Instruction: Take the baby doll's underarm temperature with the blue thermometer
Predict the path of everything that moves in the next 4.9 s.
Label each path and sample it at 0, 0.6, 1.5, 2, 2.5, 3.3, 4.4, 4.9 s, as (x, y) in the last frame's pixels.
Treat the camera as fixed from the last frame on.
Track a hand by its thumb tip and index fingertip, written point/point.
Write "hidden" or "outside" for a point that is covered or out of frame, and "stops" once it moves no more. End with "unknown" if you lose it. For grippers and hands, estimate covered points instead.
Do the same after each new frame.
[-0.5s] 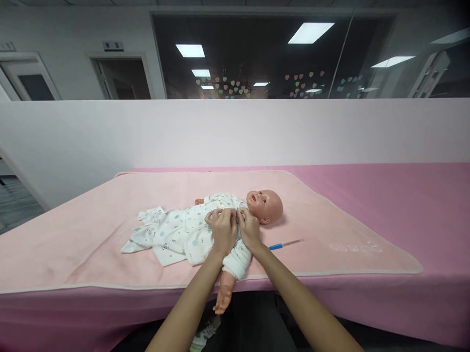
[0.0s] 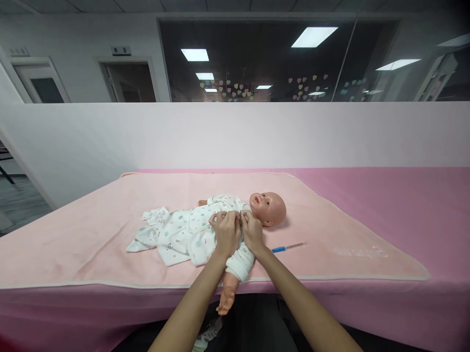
left hand: (237, 218)/(240, 220) (223, 221)/(225, 214) (223, 223)/(225, 221) (223, 221)/(225, 219) (213, 227)/(215, 221) (206, 229)/(209, 226) (206, 229)/(209, 229) (219, 216)/(224, 211)
right hand: (243, 215)/(239, 217) (244, 216)/(240, 214) (238, 221)/(232, 213) (230, 222)/(229, 222) (235, 222)/(231, 219) (212, 231)/(208, 229) (214, 229)/(210, 227) (290, 242)/(286, 235)

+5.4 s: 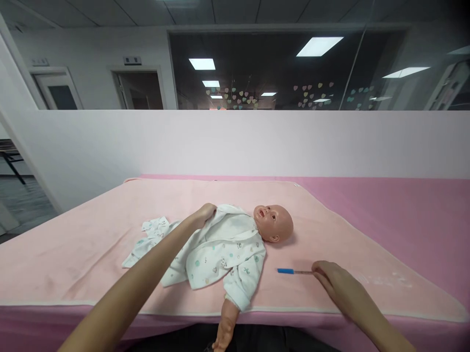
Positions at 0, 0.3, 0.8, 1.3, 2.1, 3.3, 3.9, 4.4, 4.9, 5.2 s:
blue-tipped thermometer: (298, 272) (267, 215) hidden hidden hidden hidden hidden hidden hidden hidden
left hand: (215, 207)/(219, 210) (215, 195)/(221, 193) (218, 199)/(224, 199) (217, 211)/(219, 207) (228, 205)/(226, 206) (218, 209)/(217, 217) (204, 219)/(210, 214) (214, 216)/(214, 218) (216, 213)/(213, 208) (244, 215)/(242, 210)
right hand: (318, 269)/(314, 273) (288, 225)/(283, 227) (228, 213)/(229, 208) (246, 203)/(244, 206) (273, 204)/(268, 206) (287, 197)/(278, 200) (292, 200)/(280, 202) (293, 199)/(280, 201) (281, 205)/(271, 209) (289, 202)/(281, 202)

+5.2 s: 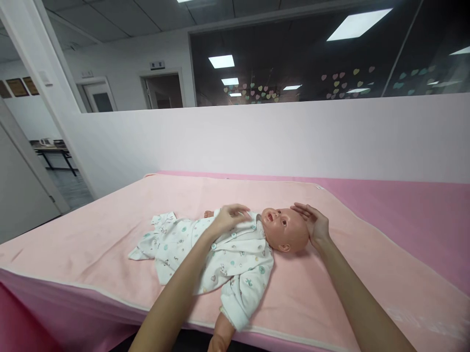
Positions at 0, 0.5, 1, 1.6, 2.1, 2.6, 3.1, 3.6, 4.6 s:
blue-tipped thermometer: hidden hidden hidden hidden hidden (252, 165) (227, 205) (256, 235) (300, 274)
right hand: (306, 205)/(296, 205) (239, 216)/(239, 219) (245, 211)/(239, 214) (248, 210)/(237, 208) (250, 212)/(244, 211) (272, 163)/(269, 161) (256, 196)/(252, 192) (283, 227)/(283, 225) (250, 229)/(240, 219)

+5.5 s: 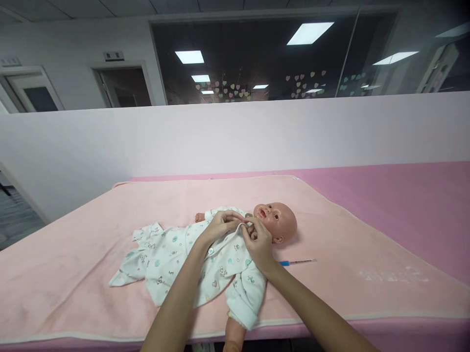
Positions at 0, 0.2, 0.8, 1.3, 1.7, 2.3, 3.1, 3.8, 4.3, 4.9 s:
left hand: (244, 223)/(246, 220) (244, 221)/(246, 219) (242, 225)/(243, 215) (241, 224)/(240, 218) (239, 223)/(237, 219) (241, 221)/(236, 220) (243, 219)/(235, 219) (243, 220)/(233, 218) (241, 221)/(237, 218) (233, 245)/(236, 228)
right hand: (247, 226)/(243, 223) (247, 226)/(243, 224) (245, 228)/(240, 220) (245, 227)/(246, 216) (246, 228)/(248, 216) (246, 226)/(252, 217) (247, 225)/(248, 220) (245, 226)/(243, 225) stops

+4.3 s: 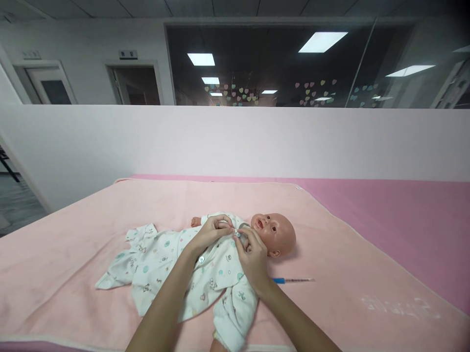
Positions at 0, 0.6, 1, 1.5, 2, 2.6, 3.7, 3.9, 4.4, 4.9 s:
white patterned baby shirt: (214, 268) (214, 267) (214, 267) (213, 264) (208, 261) (203, 264) (211, 263) (213, 262) (213, 265) (206, 264)
left hand: (237, 232)/(233, 227) (225, 257)/(230, 238) (227, 257)/(228, 249) (229, 259)/(228, 253) (221, 248)/(224, 248) (226, 261)/(228, 259) (221, 254)/(226, 249) (222, 255)/(227, 249) (220, 257)/(225, 254) (222, 256)/(225, 251)
right hand: (239, 236)/(237, 233) (245, 237)/(236, 232) (234, 249)/(226, 245) (238, 251)/(233, 253) (234, 249)/(229, 250) (235, 256)/(230, 258) (234, 249)/(227, 247) stops

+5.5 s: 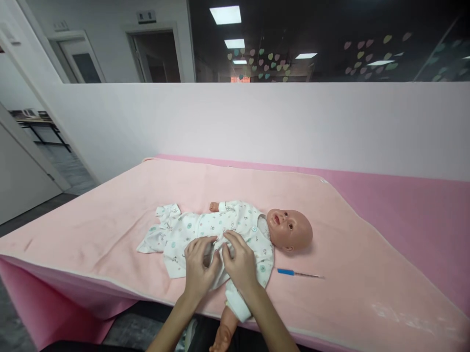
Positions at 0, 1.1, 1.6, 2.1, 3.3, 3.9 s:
left hand: (216, 252)/(219, 241) (204, 260)/(203, 253) (219, 257)/(221, 255) (217, 254)/(215, 254) (219, 254)/(221, 252) (171, 243)/(179, 250)
right hand: (227, 247)/(219, 237) (230, 248)/(224, 247) (232, 254)/(228, 256) (231, 250)/(226, 251) (230, 248)/(225, 248) (232, 244)/(227, 245)

